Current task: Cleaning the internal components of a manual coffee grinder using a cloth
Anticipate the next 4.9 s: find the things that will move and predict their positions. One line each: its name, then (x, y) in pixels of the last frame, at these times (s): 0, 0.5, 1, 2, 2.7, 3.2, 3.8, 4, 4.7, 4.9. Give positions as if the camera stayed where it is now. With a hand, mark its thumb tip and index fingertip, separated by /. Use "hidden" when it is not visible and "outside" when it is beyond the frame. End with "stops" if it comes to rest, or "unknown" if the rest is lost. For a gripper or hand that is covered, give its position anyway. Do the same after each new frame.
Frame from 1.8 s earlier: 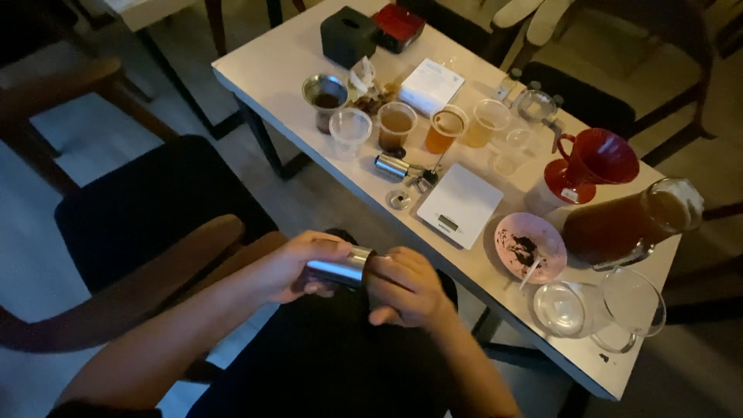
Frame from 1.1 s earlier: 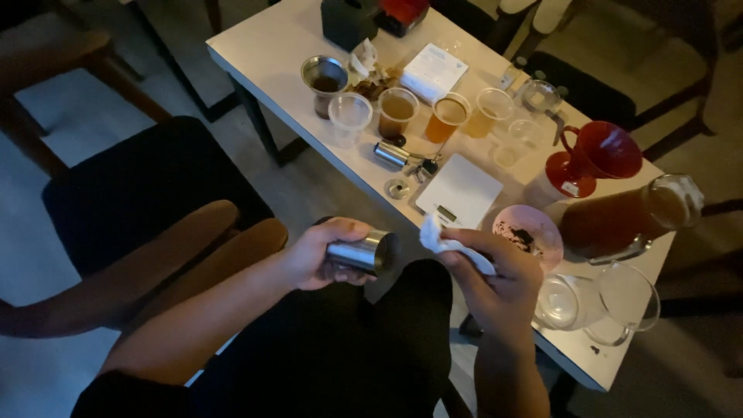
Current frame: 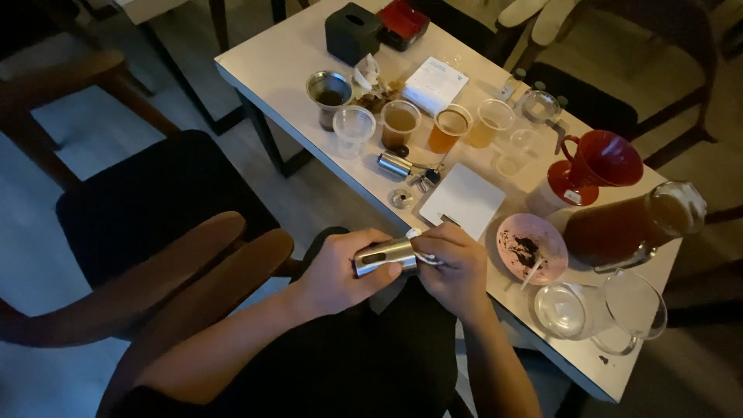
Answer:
steel cylindrical grinder cup: (385, 258) (378, 272) (365, 285) (404, 232) (398, 263) (383, 265) (372, 260) (367, 270) (386, 277) (385, 268)
crumpled white tissue cloth: (423, 250) (412, 264) (403, 285) (426, 258) (430, 280) (440, 263) (452, 244) (465, 251) (489, 260) (482, 259)
left hand: (408, 265)/(401, 250) (394, 255)/(391, 277) (377, 262)/(384, 287) (392, 248)/(409, 241) (399, 294)/(424, 245) (395, 253)/(396, 262) (362, 234)/(392, 255) (355, 242)/(396, 266) (372, 256)/(424, 266) (368, 242)/(434, 254)
right hand: (418, 249)/(409, 247) (404, 250)/(403, 262) (397, 279)/(401, 284) (429, 249)/(438, 279) (421, 276)/(412, 299) (417, 276)/(411, 280) (471, 229)/(444, 260) (484, 236)/(454, 252) (536, 266)/(489, 247) (517, 258)/(485, 249)

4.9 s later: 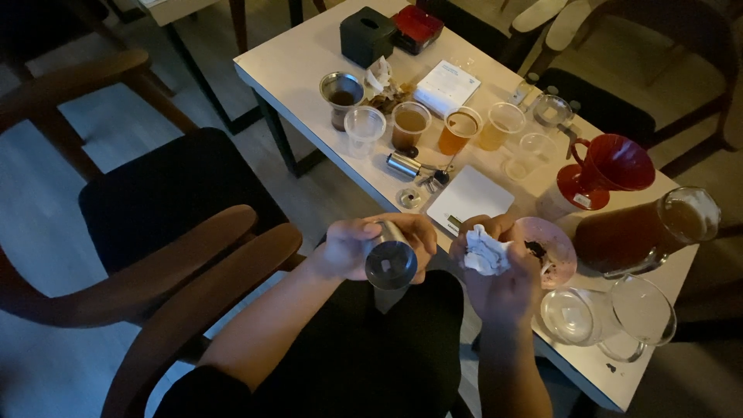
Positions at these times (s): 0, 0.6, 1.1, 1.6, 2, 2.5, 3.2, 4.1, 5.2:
steel cylindrical grinder cup: (390, 257) (392, 258) (433, 239) (416, 238) (400, 236) (400, 230) (387, 228) (387, 223) (399, 233)
crumpled white tissue cloth: (486, 252) (487, 265) (458, 227) (431, 238) (400, 259) (407, 237) (399, 240) (430, 236) (423, 261)
left hand: (374, 231)/(439, 245) (372, 232)/(452, 223) (434, 235)/(439, 212) (411, 249)/(434, 205) (392, 226)/(418, 205) (385, 210)/(409, 210) (375, 214)/(398, 204) (367, 202)/(391, 194) (391, 219)/(415, 216)
right hand: (520, 251)/(490, 243) (514, 284)/(494, 252) (459, 241)/(462, 204) (430, 253)/(439, 214) (398, 279)/(397, 242) (384, 264)/(406, 221) (383, 254)/(393, 234) (409, 247)/(421, 234) (414, 252)/(424, 239)

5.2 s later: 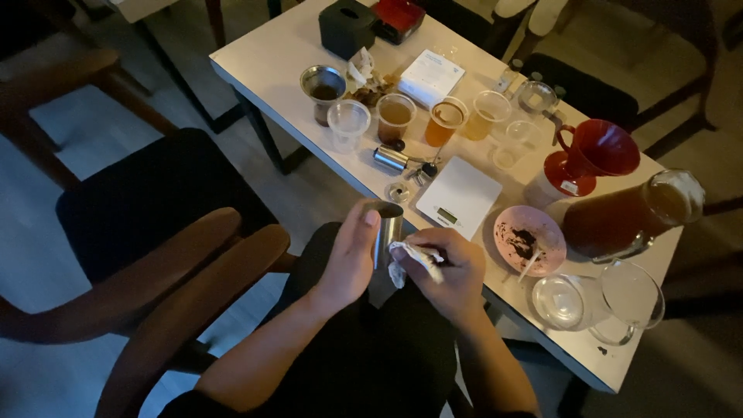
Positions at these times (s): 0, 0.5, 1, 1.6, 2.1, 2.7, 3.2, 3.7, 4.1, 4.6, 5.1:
steel cylindrical grinder cup: (385, 232) (380, 229) (382, 234) (370, 235) (364, 224) (364, 230) (364, 232) (370, 238) (366, 233) (365, 231) (375, 236)
crumpled white tissue cloth: (411, 260) (399, 274) (399, 272) (419, 242) (374, 254) (371, 260) (368, 261) (373, 263) (370, 261) (363, 261) (387, 253)
left hand: (376, 218)/(402, 214) (363, 209)/(384, 214) (375, 211)/(395, 221) (355, 207)/(380, 211) (347, 203)/(352, 209) (345, 206)/(360, 213) (329, 210)/(355, 192) (348, 214)/(372, 202) (334, 201)/(363, 197) (349, 208)/(357, 194) (358, 204)/(386, 212)
right hand: (401, 252)/(411, 237) (391, 260)/(387, 251) (389, 261)/(386, 251) (418, 228)/(416, 219) (373, 281)/(369, 247) (372, 261)/(369, 261) (373, 257)/(370, 259) (376, 257)/(374, 255) (369, 258)/(368, 255) (364, 258)/(361, 256) (400, 239)/(396, 231)

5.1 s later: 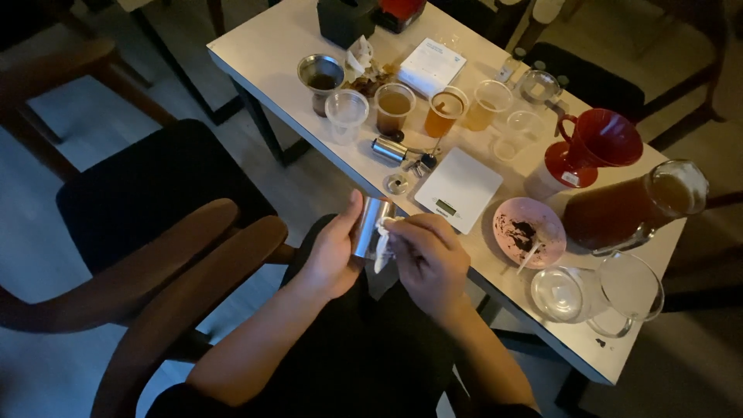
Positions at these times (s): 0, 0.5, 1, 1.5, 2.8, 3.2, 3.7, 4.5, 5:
steel cylindrical grinder cup: (371, 228) (373, 227) (374, 234) (373, 233) (378, 214) (370, 220) (369, 225) (368, 220) (377, 229)
crumpled white tissue cloth: (383, 244) (366, 267) (374, 261) (369, 263) (401, 233) (393, 237) (390, 248) (386, 254) (390, 256)
left hand: (355, 195)/(383, 203) (359, 197)/(382, 202) (368, 199)/(391, 206) (366, 198)/(391, 205) (360, 188)/(385, 189) (376, 217)/(385, 218) (368, 216)/(376, 221) (351, 197)/(373, 203) (373, 223)/(394, 224)
right hand: (396, 230)/(392, 222) (370, 259)/(367, 253) (388, 256)/(385, 249) (385, 249)/(385, 244) (414, 228)/(419, 220) (401, 231)/(404, 223) (406, 235)/(404, 232) (399, 245)/(401, 237) (399, 254)/(403, 249)

